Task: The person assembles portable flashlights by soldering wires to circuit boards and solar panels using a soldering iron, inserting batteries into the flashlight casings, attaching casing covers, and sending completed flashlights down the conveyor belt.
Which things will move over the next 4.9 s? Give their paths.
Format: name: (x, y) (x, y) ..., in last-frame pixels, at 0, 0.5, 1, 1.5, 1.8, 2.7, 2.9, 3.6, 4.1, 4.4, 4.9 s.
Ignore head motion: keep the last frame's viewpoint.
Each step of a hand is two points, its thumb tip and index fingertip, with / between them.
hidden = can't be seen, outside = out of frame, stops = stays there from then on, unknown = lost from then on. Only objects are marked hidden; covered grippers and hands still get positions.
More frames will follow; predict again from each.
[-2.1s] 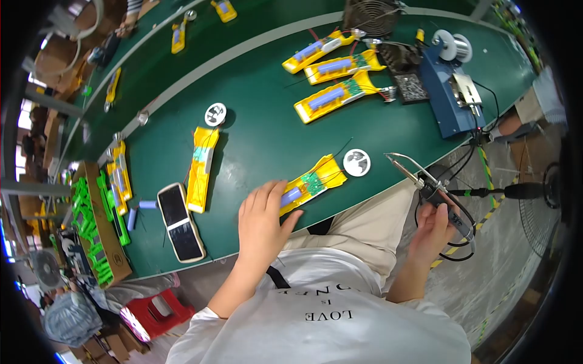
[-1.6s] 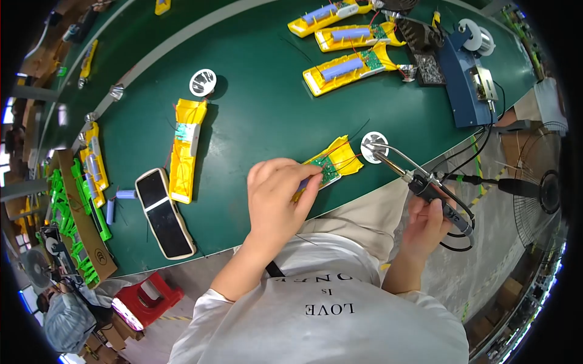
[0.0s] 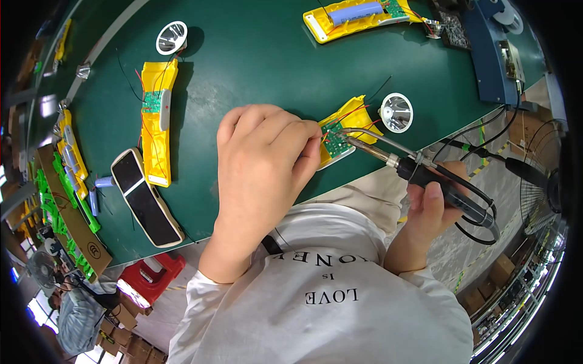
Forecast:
soldering iron with solder feeder: (424, 177) (423, 177) (422, 175) (422, 174) (421, 173) (445, 180) (446, 185) (444, 191) (443, 183) (437, 179) (430, 177)
left hand: (305, 138)/(308, 135) (306, 137)/(309, 134) (306, 136)/(311, 130) (308, 135)/(311, 128) (308, 135)/(310, 128) (280, 233)/(291, 221) (287, 253)/(297, 240) (314, 172)/(311, 169) (323, 169)/(319, 167) (319, 168)/(315, 167) (315, 169)/(311, 167)
right hand: (429, 180)/(432, 170) (432, 183)/(433, 172) (431, 180)/(433, 171) (432, 180)/(433, 169) (431, 178)/(434, 168) (458, 192)/(456, 174) (461, 196)/(457, 178) (454, 200)/(456, 186) (451, 188)/(454, 173) (444, 184)/(449, 164) (436, 181)/(442, 164)

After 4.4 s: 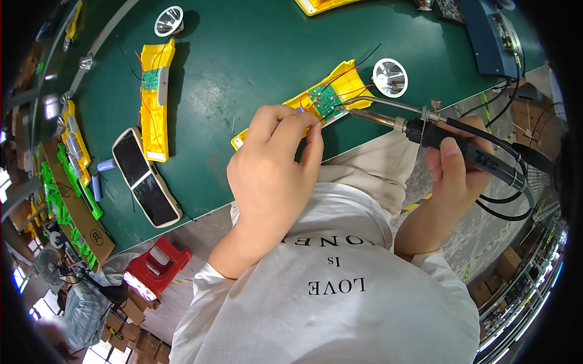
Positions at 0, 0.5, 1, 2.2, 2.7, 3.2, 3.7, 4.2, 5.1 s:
soldering iron with solder feeder: (435, 136) (427, 134) (430, 130) (429, 128) (427, 126) (428, 125) (429, 125) (427, 127) (485, 135)
right hand: (442, 140)/(447, 121) (434, 137)/(438, 120) (433, 132)/(438, 116) (433, 130)/(440, 113) (433, 129)/(439, 112) (433, 127)/(439, 112) (433, 126)/(440, 111) (432, 129)/(438, 112) (500, 141)/(489, 126)

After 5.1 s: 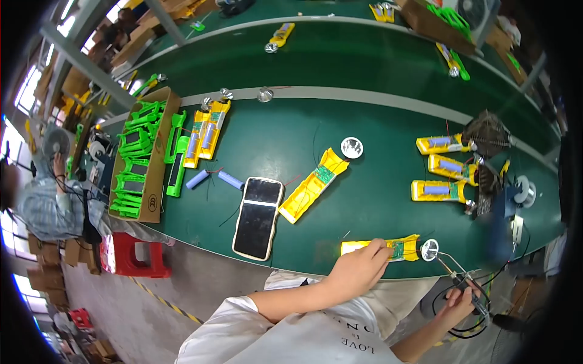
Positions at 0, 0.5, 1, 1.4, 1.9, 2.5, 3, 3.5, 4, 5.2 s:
soldering iron with solder feeder: (465, 285) (464, 262) (463, 266) (464, 273) (460, 278) (464, 294) (459, 296) (468, 301) (468, 297) (439, 235)
green casing cover with solar panel: hidden hidden (130, 172) (129, 179) (128, 186) (346, 211) (388, 225) (378, 220) stops
left hand: (383, 263)/(386, 255) (182, 174)/(177, 170) (140, 168)/(138, 184) (128, 190)/(124, 188) (116, 199)/(114, 199) (309, 213)/(301, 218) (366, 233)/(368, 231) (421, 240)/(421, 235) (420, 249)/(423, 245) (351, 232)/(350, 230)
right hand: (471, 288)/(469, 281) (472, 262)/(468, 256) (467, 266)/(466, 261) (467, 271)/(466, 267) (467, 277)/(466, 271) (470, 298)/(470, 290) (465, 303)/(464, 295) (473, 308)/(473, 298) (473, 303)/(471, 294) (439, 241)/(444, 231)

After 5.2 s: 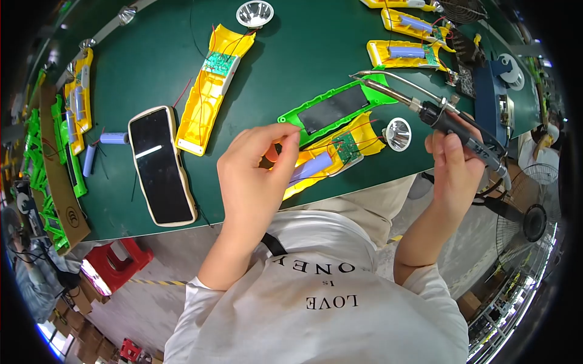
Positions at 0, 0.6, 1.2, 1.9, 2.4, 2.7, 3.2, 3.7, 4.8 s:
soldering iron with solder feeder: (445, 121) (398, 117) (392, 117) (387, 118) (387, 117) (387, 115) (385, 115) (388, 114) (439, 112)
right hand: (449, 132)/(448, 113) (399, 119)/(402, 106) (394, 118)/(397, 105) (389, 120)/(392, 107) (389, 118)/(393, 105) (390, 116)/(393, 104) (389, 114)/(391, 102) (390, 114)/(391, 101) (449, 106)/(440, 95)

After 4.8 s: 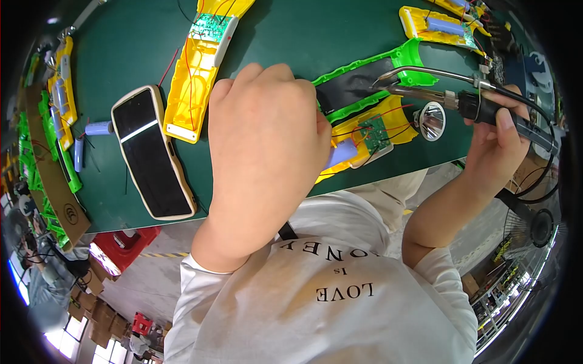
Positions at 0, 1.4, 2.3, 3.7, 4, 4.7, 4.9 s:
soldering iron with solder feeder: (487, 111) (522, 163) (494, 108) (486, 115) stops
left hand: (302, 115)/(300, 112) (394, 116)/(395, 101) (382, 96)/(378, 88) (376, 98)/(370, 95) stops
right hand: (500, 108)/(490, 90) (524, 162)/(525, 154) (494, 105)/(495, 97) (480, 114)/(481, 108) stops

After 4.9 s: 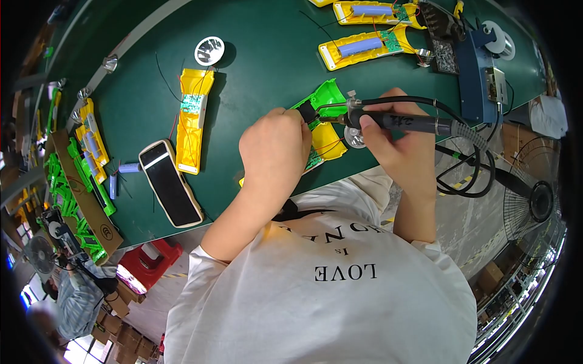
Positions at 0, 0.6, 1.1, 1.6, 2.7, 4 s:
soldering iron with solder feeder: (373, 119) (370, 119) (372, 119) (416, 125) (467, 196) (486, 177)
yellow flashlight casing with battery and reflector: (306, 157) (306, 157) (306, 157) (306, 157) (306, 157) outside
green casing cover with solar panel: (304, 113) (304, 113) (304, 113) (304, 113) (314, 140) hidden
left hand: (298, 128)/(294, 128) (297, 128)/(294, 127) (298, 128)/(294, 127) (297, 126)/(293, 126) (277, 154)/(268, 143) outside
right hand: (362, 121)/(371, 115) (361, 121)/(370, 115) (362, 120)/(372, 114) (413, 127)/(420, 119) (468, 198)/(474, 192) (490, 181)/(490, 173)

